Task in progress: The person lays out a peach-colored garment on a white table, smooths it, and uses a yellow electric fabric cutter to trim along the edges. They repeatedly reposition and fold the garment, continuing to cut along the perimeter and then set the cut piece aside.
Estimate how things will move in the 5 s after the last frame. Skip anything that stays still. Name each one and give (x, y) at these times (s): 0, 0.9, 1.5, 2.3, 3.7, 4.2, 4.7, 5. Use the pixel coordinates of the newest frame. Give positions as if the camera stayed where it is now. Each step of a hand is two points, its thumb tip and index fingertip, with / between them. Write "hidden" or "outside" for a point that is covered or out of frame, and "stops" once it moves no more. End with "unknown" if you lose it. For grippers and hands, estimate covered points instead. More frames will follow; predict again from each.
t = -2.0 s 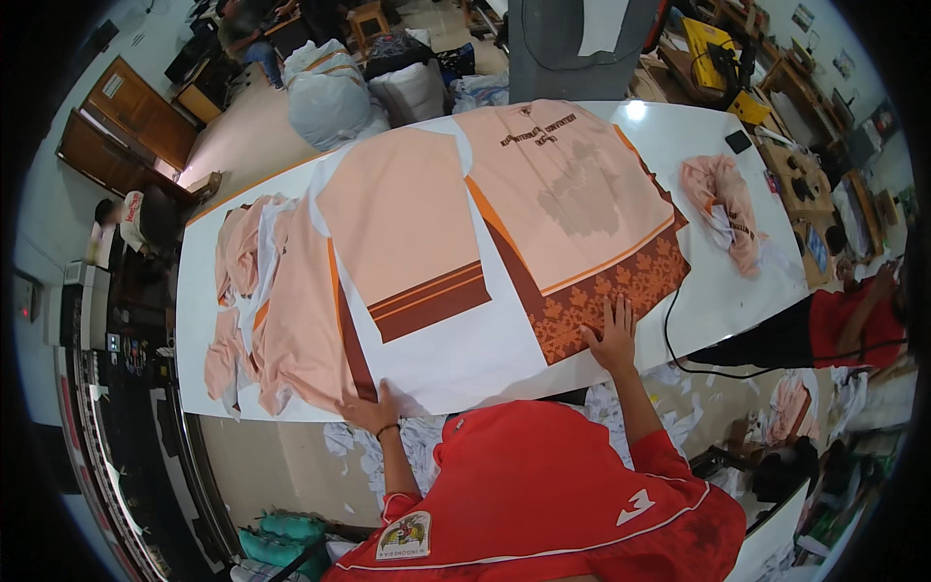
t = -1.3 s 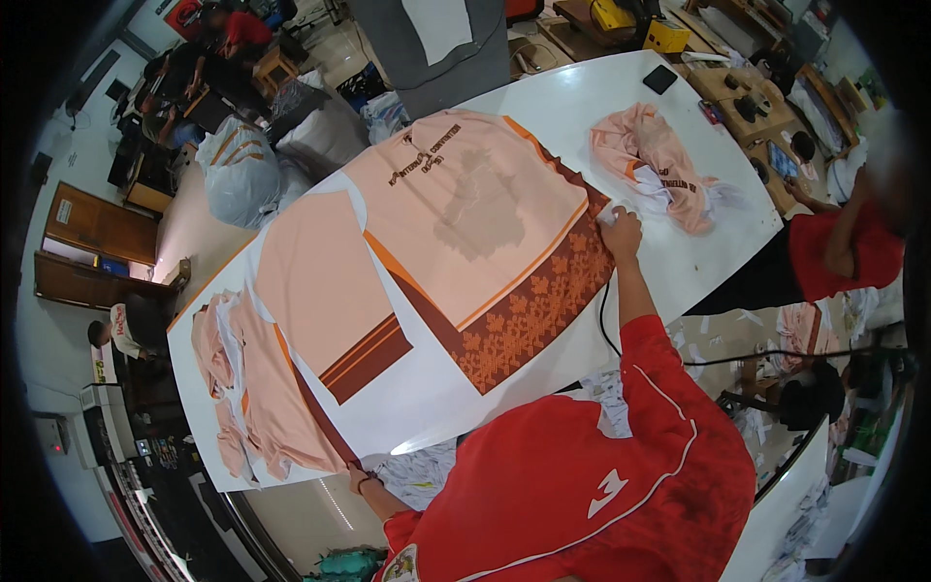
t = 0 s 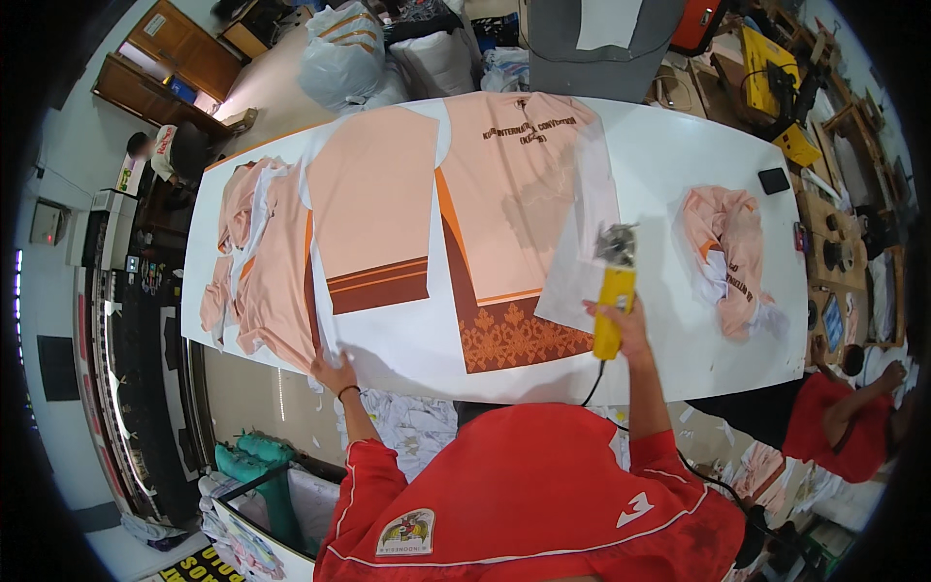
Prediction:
yellow electric fabric cutter: (615, 294) (554, 385) (504, 430) (505, 421) (490, 330) (483, 275) (471, 223) (467, 200)
left hand: (345, 352)/(317, 348) (406, 375)/(374, 339) (394, 366)/(374, 336) (396, 367)/(378, 337) unknown
right hand: (602, 305)/(608, 287) (537, 412)/(558, 385) (491, 450)/(522, 431) (490, 438)/(519, 427) (479, 355)/(510, 337) (473, 298)/(502, 282) (462, 244)/(492, 225) (457, 220)/(489, 203)

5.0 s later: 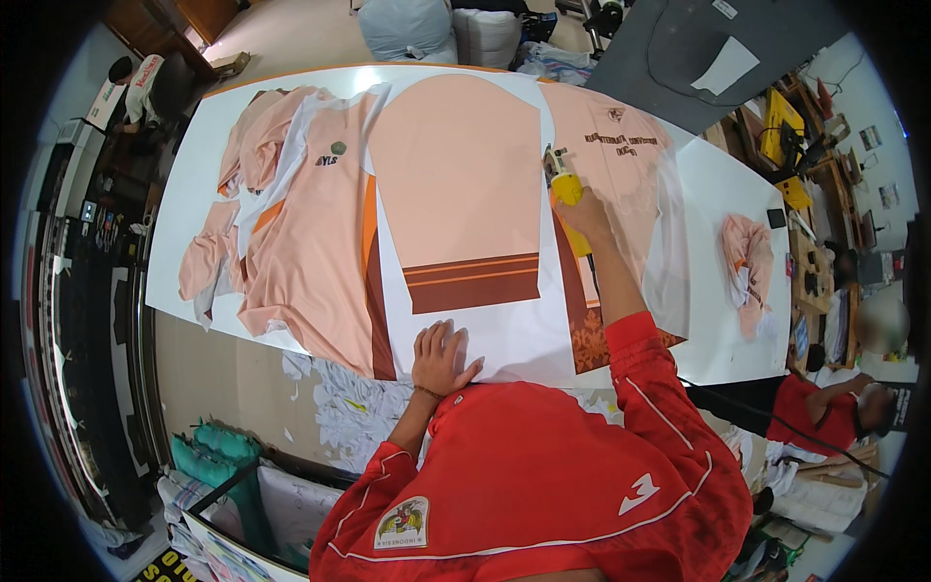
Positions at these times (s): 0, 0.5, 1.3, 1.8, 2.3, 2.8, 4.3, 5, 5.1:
yellow electric fabric cutter: (566, 186) (564, 175) (609, 255) (644, 300) (626, 323) (579, 352) (569, 259) (572, 252) (576, 247)
white fabric sheet with peach sleeve and front panels: (407, 218) (407, 218) (409, 178) (420, 229) (422, 220) (404, 243) stops
left hand: (480, 361)/(461, 333) (480, 361)/(467, 338) (412, 230)/(390, 214) (463, 339)/(422, 311) (444, 222)/(431, 178) (455, 257)/(425, 216) (479, 284)/(481, 282) stops
right hand: (557, 204)/(582, 194) (554, 192)/(577, 181) (602, 270)/(608, 261) (639, 318)/(650, 296) (615, 340)/(628, 330) (565, 364)/(588, 360) (556, 275)/(583, 271) (559, 268)/(584, 267) (564, 264)/(588, 262)

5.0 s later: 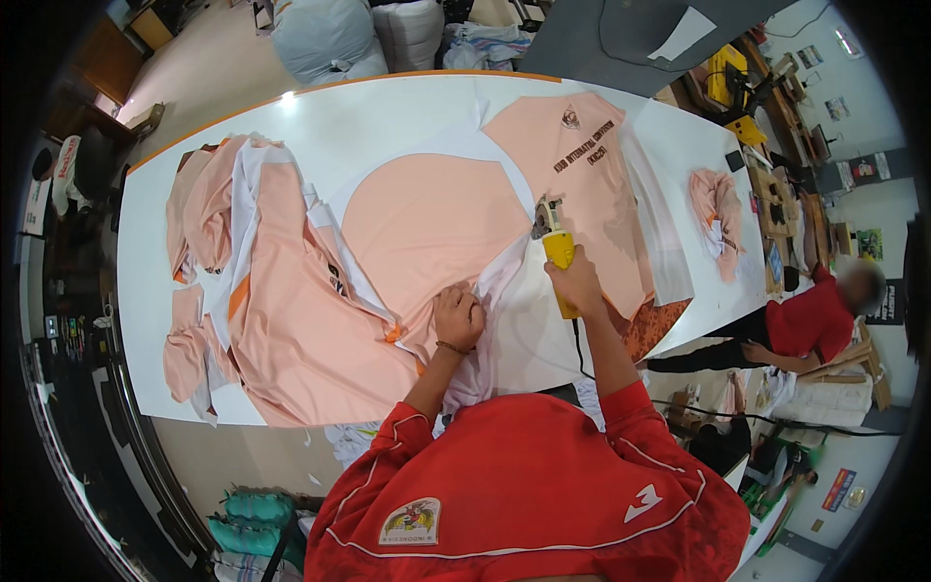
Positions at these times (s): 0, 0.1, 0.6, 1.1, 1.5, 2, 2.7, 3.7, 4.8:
yellow electric fabric cutter: (557, 246) (559, 240) (555, 204) (540, 166) (514, 133) (560, 169) (699, 252) (651, 235) (703, 231)
peach shirt panel with lettering and brown floral hem: (596, 207) (596, 207) (596, 207) (596, 207) (596, 207) (596, 207) (581, 213) (224, 211) (224, 211)
white fabric sheet with peach sleeve and front panels: (390, 276) (389, 278) (392, 272) (394, 271) (391, 268) (393, 256) (387, 263) (386, 283) (434, 268)
left hand: (474, 306)/(475, 303) (474, 306)/(474, 302) (472, 301)/(470, 296) (472, 306)/(469, 300) (473, 309)/(469, 302) (472, 300)/(470, 286) (584, 274)/(578, 257) (264, 244)/(253, 238) (553, 315)/(553, 301)
right hand: (548, 266)/(571, 257) (552, 260)/(573, 251) (553, 225)/(570, 208) (544, 187)/(554, 158) (519, 155)/(528, 124) (561, 188)/(563, 172) (698, 258)/(696, 257) (651, 231)/(649, 235) (633, 248)/(602, 228)

